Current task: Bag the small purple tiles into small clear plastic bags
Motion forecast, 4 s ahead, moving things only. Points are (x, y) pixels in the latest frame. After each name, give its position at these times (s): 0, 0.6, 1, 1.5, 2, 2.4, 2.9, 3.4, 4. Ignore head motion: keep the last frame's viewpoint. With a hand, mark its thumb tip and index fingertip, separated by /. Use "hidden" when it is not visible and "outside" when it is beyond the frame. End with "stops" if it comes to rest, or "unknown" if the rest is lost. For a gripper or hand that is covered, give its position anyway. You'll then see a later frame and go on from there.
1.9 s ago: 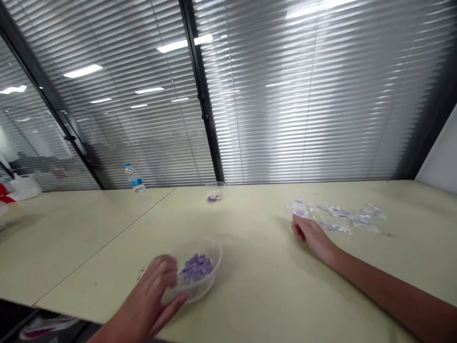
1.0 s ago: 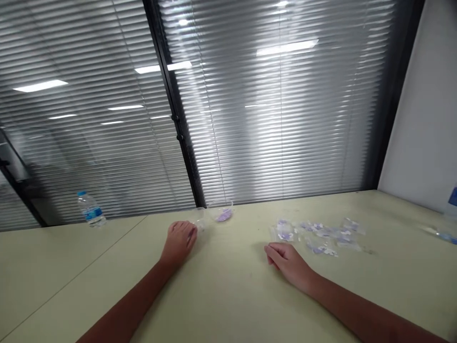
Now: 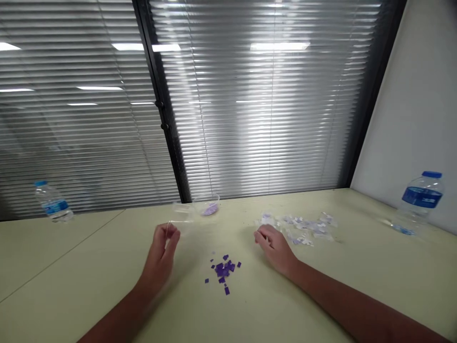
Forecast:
clear plastic bowl: (181, 217) (199, 227) stops
small clear plastic bag: hidden (265, 228) (268, 231) (267, 229) (238, 258) (239, 263) (240, 264) (239, 263) (242, 257)
left hand: (180, 231)/(178, 234) (200, 252)/(206, 244) (226, 281)/(228, 262) (222, 266)/(222, 272) (226, 249)/(227, 251) (230, 259)/(229, 259) (231, 261)/(231, 262) (228, 259)/(230, 258) (222, 252)/(225, 259)
right hand: (256, 232)/(259, 245) (267, 237)/(263, 221) (265, 238)/(267, 229) (265, 233)/(267, 222) (231, 270)/(229, 247) (230, 276)/(229, 250) (229, 278)/(229, 251) (229, 278)/(229, 251) (232, 268)/(232, 245)

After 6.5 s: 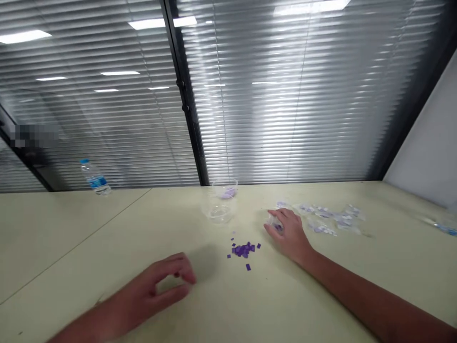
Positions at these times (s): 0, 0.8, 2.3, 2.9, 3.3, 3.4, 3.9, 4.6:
left hand: (185, 288)/(187, 286) (244, 244)/(250, 243) (245, 247)/(246, 249) (245, 248)/(246, 249) (246, 247)/(244, 251) (245, 246)/(243, 250) (245, 243)/(243, 249) (247, 248)/(244, 253)
right hand: (267, 224)/(267, 214) (279, 214)/(278, 206) (284, 214)/(285, 208) (279, 221)/(279, 214) (278, 222)/(278, 210) (279, 221)/(279, 211) (280, 220)/(284, 215) (279, 221)/(282, 215)

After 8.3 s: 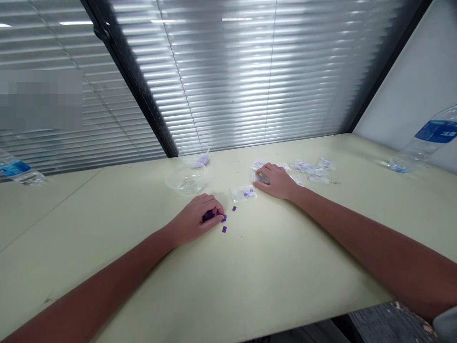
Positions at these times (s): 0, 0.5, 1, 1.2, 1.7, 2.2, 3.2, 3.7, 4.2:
left hand: (223, 216)/(221, 218) (223, 216)/(221, 218) (224, 216)/(221, 218) (223, 216)/(221, 218) (224, 216)/(221, 219) (223, 217)/(221, 220) (222, 224)/(224, 217) (223, 220)/(222, 212) (224, 211)/(237, 205)
right hand: (255, 183)/(257, 177) (255, 183)/(257, 177) (255, 182)/(257, 177) (255, 182)/(257, 177) (255, 183)/(257, 178) (256, 184)/(256, 176) (239, 207)/(241, 194) (260, 169)/(252, 174) (264, 176)/(260, 173)

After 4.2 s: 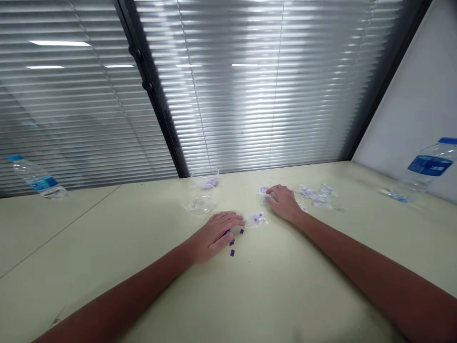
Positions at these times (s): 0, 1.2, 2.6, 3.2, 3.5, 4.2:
small clear plastic bag: (256, 219) (234, 200) (219, 192) stops
small clear plastic bag: (271, 197) (269, 196) (248, 220) (243, 229) (243, 230) (245, 226)
left hand: (235, 233)/(247, 227) (232, 203)/(232, 200) (224, 226)/(222, 231) (231, 228)/(232, 230) (231, 223)/(233, 233) (222, 230)/(224, 234)
right hand: (271, 198)/(267, 195) (264, 200)/(268, 189) (245, 230)/(244, 216) (237, 244)/(236, 223) (237, 243)/(236, 224) (239, 236)/(241, 219)

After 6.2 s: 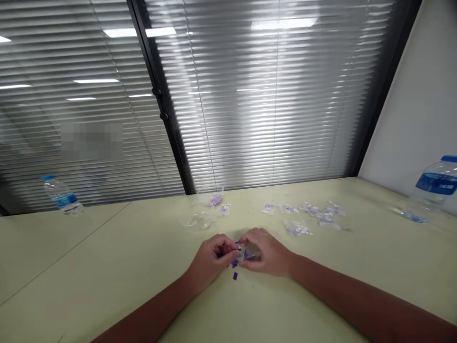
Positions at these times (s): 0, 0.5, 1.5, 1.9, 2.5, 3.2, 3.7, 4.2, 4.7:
left hand: (238, 252)/(234, 254) (238, 250)/(235, 256) (241, 258)/(237, 264) (243, 259)/(237, 265) (245, 261)/(238, 265) stops

